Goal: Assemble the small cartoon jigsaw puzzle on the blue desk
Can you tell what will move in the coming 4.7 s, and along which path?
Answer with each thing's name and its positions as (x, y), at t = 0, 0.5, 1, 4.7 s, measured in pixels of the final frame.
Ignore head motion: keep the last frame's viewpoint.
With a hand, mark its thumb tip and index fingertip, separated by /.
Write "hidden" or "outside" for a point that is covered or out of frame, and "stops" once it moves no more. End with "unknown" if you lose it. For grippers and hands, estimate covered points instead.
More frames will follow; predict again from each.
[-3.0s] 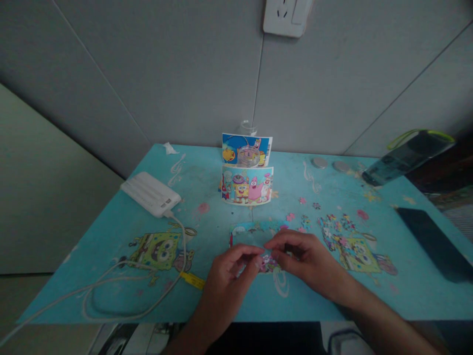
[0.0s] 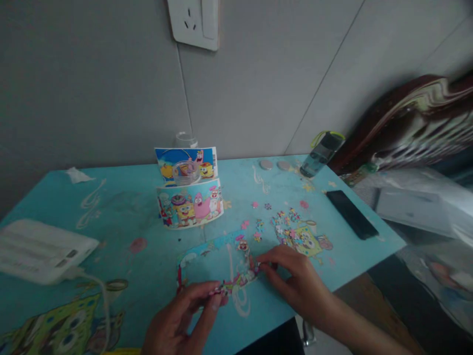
pink and blue jigsaw piece: (256, 265) (273, 259) stops
right hand: (264, 268)/(254, 264) (293, 235)/(288, 229) (299, 231)/(295, 231) (289, 239)/(286, 235)

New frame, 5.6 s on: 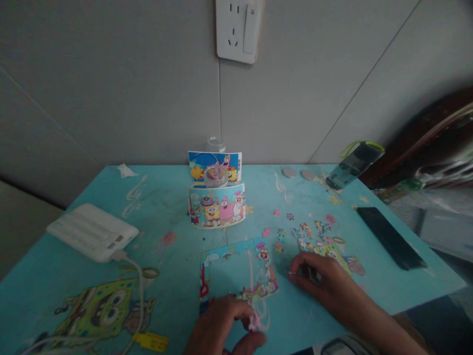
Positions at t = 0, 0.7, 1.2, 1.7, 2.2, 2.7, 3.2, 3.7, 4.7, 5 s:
pink jigsaw piece: (254, 324) (240, 354) (212, 292) (198, 280) (206, 276) (206, 287) hidden hidden (234, 272) (235, 270)
pink and blue jigsaw piece: (291, 273) (244, 242) (257, 223) (250, 227) (240, 269) (240, 261) (265, 258) (287, 256) (243, 269) (248, 270)
left hand: (258, 331)/(250, 319) outside (215, 295)/(212, 291) (204, 283)/(205, 274) (209, 280)/(211, 270) (208, 289)/(208, 279) (235, 316)/(241, 311) (232, 295)/(240, 281) (234, 295)/(240, 281) (236, 295)/(242, 275)
right hand: (291, 276)/(290, 277) (246, 245)/(244, 242) (257, 225)/(257, 221) (255, 231)/(251, 227) (243, 270)/(237, 268) (243, 271)/(236, 270) (245, 314)/(239, 320) (295, 258)/(292, 261) (247, 268)/(250, 275) (253, 269)/(255, 278)

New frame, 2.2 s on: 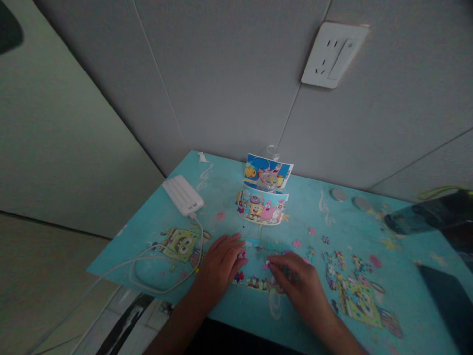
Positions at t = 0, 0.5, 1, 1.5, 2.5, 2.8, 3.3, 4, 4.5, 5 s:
pink jigsaw piece: (242, 255) (242, 263) hidden hidden (262, 263) (264, 262) (261, 266) (263, 274) stops
pink and blue jigsaw piece: (268, 263) (269, 257) (291, 265) (312, 274) (269, 264) (273, 267) (265, 271) (264, 262) (264, 258) (263, 259)
left hand: (244, 259)/(246, 253) (242, 265)/(244, 258) (258, 294)/(264, 293) (257, 278)/(266, 272) (259, 280)/(266, 272) (260, 280)/(268, 268) (256, 274)/(264, 266) (259, 283)/(267, 278) stops
right hand: (272, 265)/(266, 261) (271, 266)/(265, 262) (268, 296)/(262, 298) (320, 280)/(316, 280) (273, 266)/(274, 272) (278, 268)/(278, 277) (270, 272)/(272, 280) (269, 268)/(265, 266) (266, 264)/(266, 259) (266, 264)/(264, 262)

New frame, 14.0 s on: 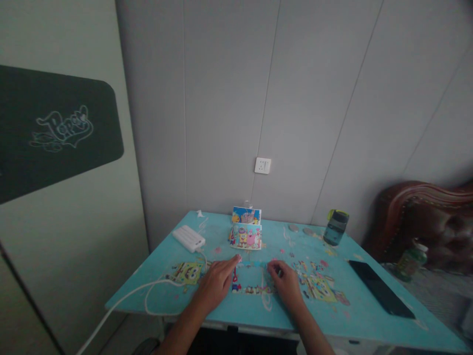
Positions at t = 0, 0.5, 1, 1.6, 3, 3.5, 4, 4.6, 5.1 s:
pink jigsaw piece: (239, 258) hidden hidden (240, 264) (261, 274) stops
left hand: (229, 272)/(242, 258) (232, 270)/(237, 268) (231, 269)/(235, 269) (236, 275)/(244, 268) (260, 288)/(265, 281) stops

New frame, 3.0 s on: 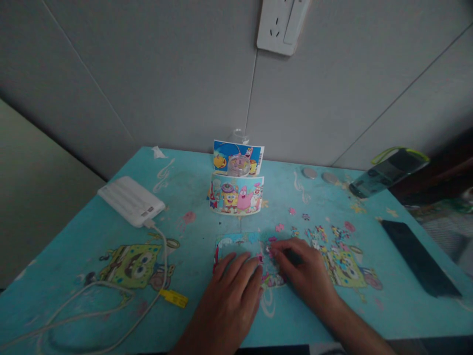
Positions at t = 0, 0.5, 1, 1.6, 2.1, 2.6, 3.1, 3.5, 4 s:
pink and blue jigsaw piece: (268, 248) (273, 248) (272, 249) (270, 253) (268, 254) (266, 256) stops
right hand: (275, 251)/(271, 250) (277, 250)/(274, 250) (277, 251)/(274, 251) (275, 255)/(271, 254) (273, 256)/(270, 256) (271, 257)/(268, 258) (272, 257)/(268, 260) stops

